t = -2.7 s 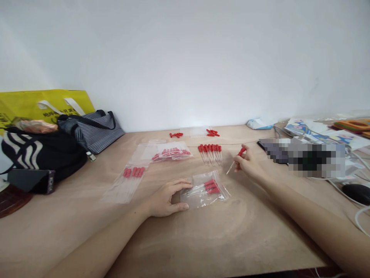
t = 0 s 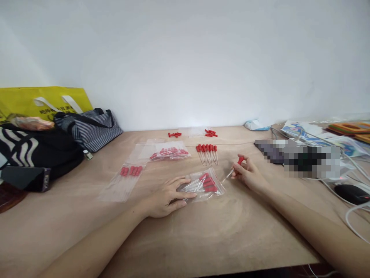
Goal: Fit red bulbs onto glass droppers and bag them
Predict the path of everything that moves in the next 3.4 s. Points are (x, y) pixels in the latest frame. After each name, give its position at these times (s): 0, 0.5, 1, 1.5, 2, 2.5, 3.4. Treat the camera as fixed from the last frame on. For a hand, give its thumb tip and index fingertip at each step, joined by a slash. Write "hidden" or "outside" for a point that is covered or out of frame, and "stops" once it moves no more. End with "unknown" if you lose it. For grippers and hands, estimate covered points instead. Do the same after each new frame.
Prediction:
glass dropper with red bulb: (234, 168) (229, 172) (220, 176) hidden hidden hidden hidden
left hand: (185, 203)/(197, 197) (185, 199)/(196, 193) (185, 199)/(194, 184) (187, 199)/(194, 184) (187, 199)/(194, 184) (185, 199)/(191, 184) (206, 174)/(201, 175)
right hand: (233, 162)/(237, 155) (231, 167)/(234, 164) (225, 174)/(225, 170) (216, 182)/(217, 183) (216, 180)/(218, 184) (218, 182)/(222, 185) (218, 182)/(219, 175)

